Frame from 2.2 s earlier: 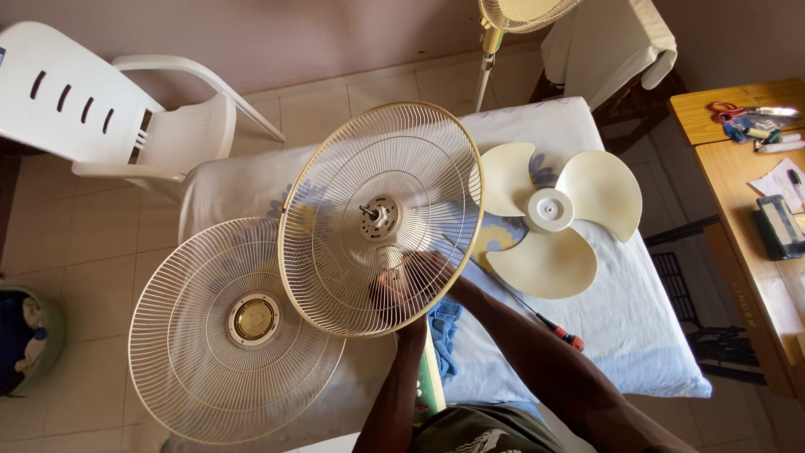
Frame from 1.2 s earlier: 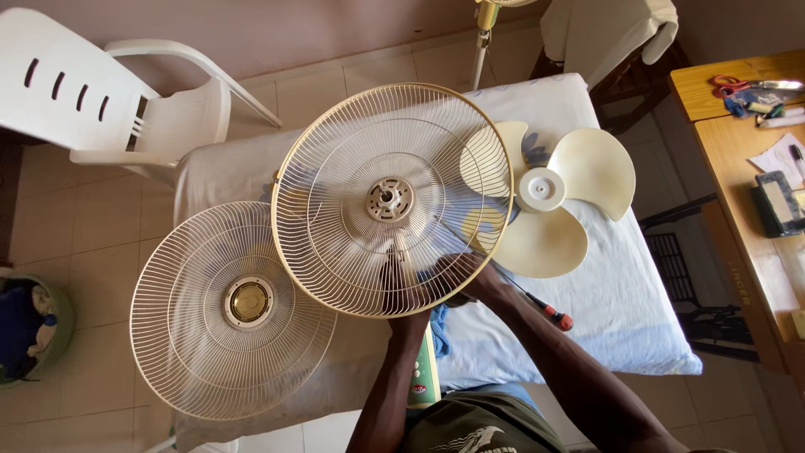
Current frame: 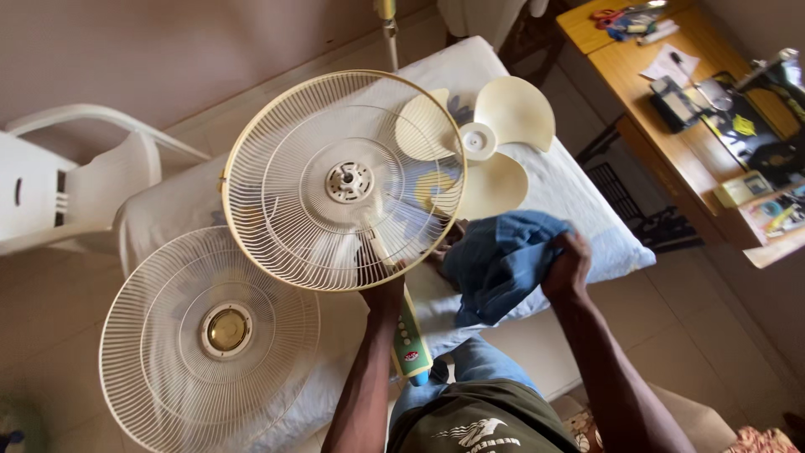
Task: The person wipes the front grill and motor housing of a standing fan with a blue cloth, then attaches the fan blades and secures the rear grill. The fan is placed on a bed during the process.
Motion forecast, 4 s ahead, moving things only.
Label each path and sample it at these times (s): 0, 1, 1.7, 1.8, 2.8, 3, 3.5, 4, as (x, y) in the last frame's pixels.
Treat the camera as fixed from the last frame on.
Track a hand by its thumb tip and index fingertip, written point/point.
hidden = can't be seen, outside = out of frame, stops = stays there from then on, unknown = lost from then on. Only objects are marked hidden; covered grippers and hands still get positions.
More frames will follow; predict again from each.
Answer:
cream three-blade fan propeller: (475, 142) (472, 130) (550, 47) (537, 41) (326, 149) stops
blue cloth: (503, 262) (552, 224) stops
left hand: (403, 263)/(368, 238) (442, 256)/(443, 252) (481, 194)/(474, 189) (473, 170)/(455, 159) (327, 164)/(329, 185) (328, 171)/(327, 169) (332, 173)/(328, 183) (329, 181)/(334, 178)
right hand: (556, 239)/(553, 234) (494, 169)/(498, 169) (576, 118)/(570, 110) (571, 115)/(565, 108) (373, 193)/(373, 192) (374, 190)/(374, 189) (374, 188)/(377, 191) (361, 173)/(375, 144)

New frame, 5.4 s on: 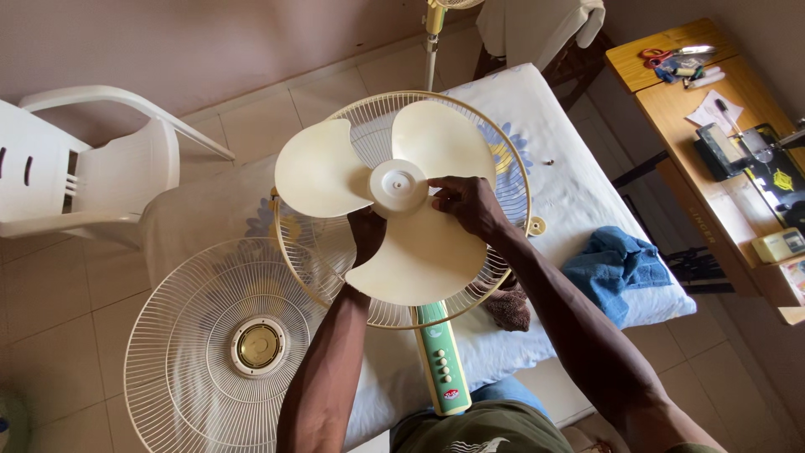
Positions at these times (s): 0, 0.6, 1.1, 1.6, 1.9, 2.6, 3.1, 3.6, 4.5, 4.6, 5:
cream three-blade fan propeller: (399, 186) (400, 184) (398, 186) (398, 192) (400, 195) (408, 197) (409, 191) (422, 191) (413, 194) stops
left hand: (393, 200)/(389, 193) (395, 204)/(389, 195) (390, 205)/(382, 195) (372, 242)/(367, 254) (412, 225)/(395, 190) (421, 238)/(408, 195) (427, 234)/(413, 194) (426, 237)/(426, 195) (418, 234)/(415, 197) (411, 233)/(412, 196) (428, 218)/(396, 178)
right hand: (437, 205)/(430, 183) (437, 205)/(432, 183) (437, 204)/(426, 181) (434, 206)/(422, 188) (436, 207)/(422, 190) (444, 208)/(434, 186) (481, 214)/(481, 194) (452, 218)/(448, 212) (444, 215)/(441, 207) (440, 218)/(442, 209) (423, 221)/(428, 164)

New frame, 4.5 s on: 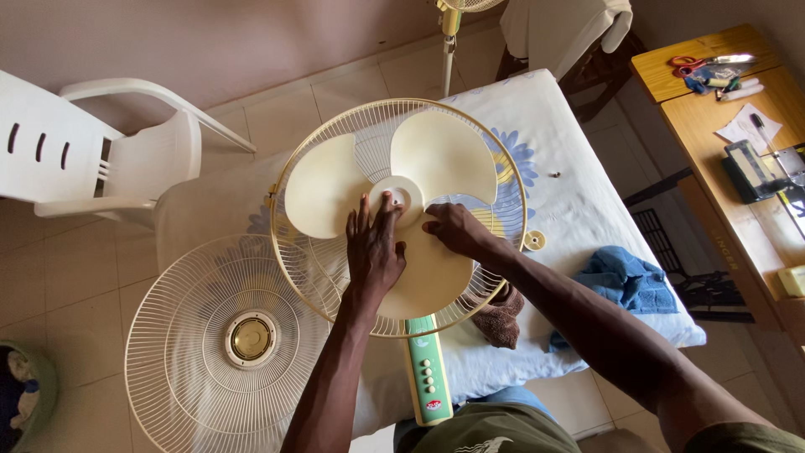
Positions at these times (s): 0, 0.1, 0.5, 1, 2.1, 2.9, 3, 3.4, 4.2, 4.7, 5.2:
cream three-blade fan propeller: (395, 203) (394, 199) (394, 201) (393, 198) (388, 187) (401, 144) (398, 131) (392, 174) (389, 194) stops
left hand: (398, 243)/(395, 206) (392, 242)/(393, 206) (408, 228)/(377, 187) (401, 226)/(379, 189) (371, 228)/(350, 205) (322, 230)/(318, 228) (366, 224)/(362, 219) (395, 203)/(383, 194) (384, 224)/(367, 212) (389, 226)/(370, 211) (396, 222)/(380, 202)
right hand: (425, 226)/(425, 218) (421, 229)/(425, 219) (401, 232)/(410, 174) (402, 225)/(411, 175) (387, 222)/(403, 161) (396, 169)/(422, 132) (395, 153)/(420, 128) (383, 203)/(408, 164) (377, 228)/(403, 181) (373, 231)/(392, 181) (371, 233)/(394, 182)

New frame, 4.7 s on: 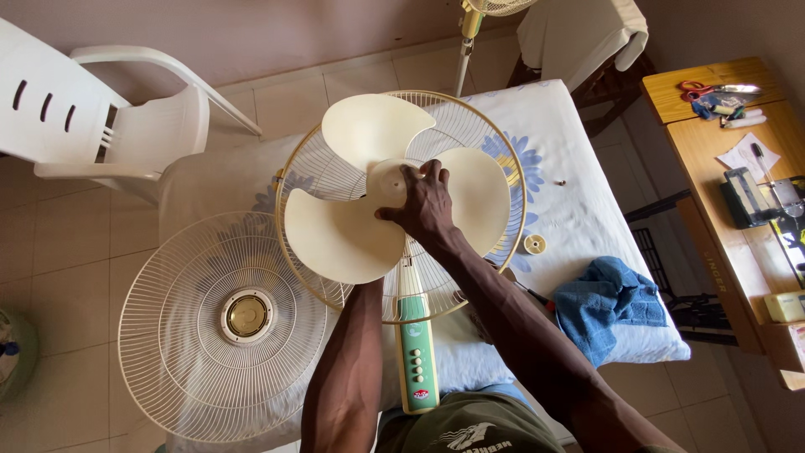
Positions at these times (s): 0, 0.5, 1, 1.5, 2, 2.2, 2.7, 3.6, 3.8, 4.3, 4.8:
round cream blade lock cap: (535, 244) (535, 244) (535, 244) (535, 244) (535, 244) (535, 244) (559, 196) (400, 190) stops
left hand: (396, 217)/(378, 201) (403, 214)/(388, 193) (406, 216)/(398, 192) (437, 268)/(398, 238) (427, 239)/(415, 214) (428, 248)/(417, 218) (426, 251)/(415, 212) stops
right hand: (381, 220)/(403, 172) (379, 221)/(406, 172) (370, 223)/(407, 170) (391, 221)/(418, 171) (451, 189)/(455, 165) (533, 203)/(533, 185) (539, 191)/(550, 182) (415, 190)/(388, 188) (413, 194)/(388, 191) (395, 200)/(409, 180) (396, 194)/(400, 178)

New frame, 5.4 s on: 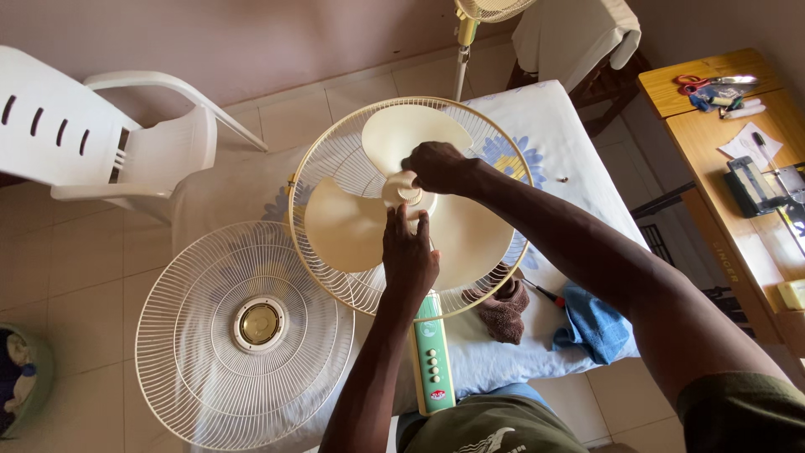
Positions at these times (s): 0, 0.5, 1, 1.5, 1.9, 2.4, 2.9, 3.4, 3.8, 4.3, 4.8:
cream three-blade fan propeller: (409, 196) (409, 196) (408, 196) (408, 198) (408, 197) (409, 195) (411, 198) (409, 200) (402, 200) (394, 204) (395, 199)
left hand: (437, 252)/(421, 210) (438, 254)/(422, 212) (438, 254)/(421, 212) (438, 253)/(422, 211) (437, 251)/(422, 211) (439, 251)/(422, 209) (438, 251)/(423, 210) (437, 252)/(422, 212) (429, 248)/(418, 210) (371, 227)/(381, 215) (388, 209)/(371, 192)
right hand: (416, 190)/(412, 178) (413, 190)/(398, 192) (407, 196)/(412, 183) (408, 198)/(400, 190) (407, 198)/(398, 187) (403, 200)/(399, 188) (400, 196)/(395, 196) (398, 197)/(406, 185) (397, 207)/(401, 184) (398, 208)/(396, 190) (391, 203)/(395, 183)

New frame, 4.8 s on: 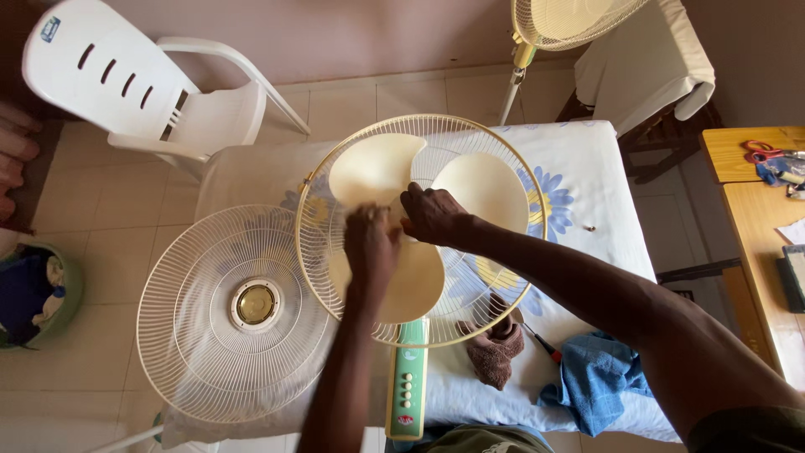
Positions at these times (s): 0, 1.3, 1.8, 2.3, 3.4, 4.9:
left hand: (399, 230)/(385, 211) (425, 296)/(401, 243) (420, 302)/(392, 253) (358, 197)/(359, 191) (363, 142)/(358, 146) (307, 257)/(288, 252)
right hand: (404, 225)/(413, 206) (403, 221)/(425, 208) (403, 222)/(427, 206) (496, 177)/(504, 161) (473, 138)/(478, 141) (536, 242)/(539, 250)

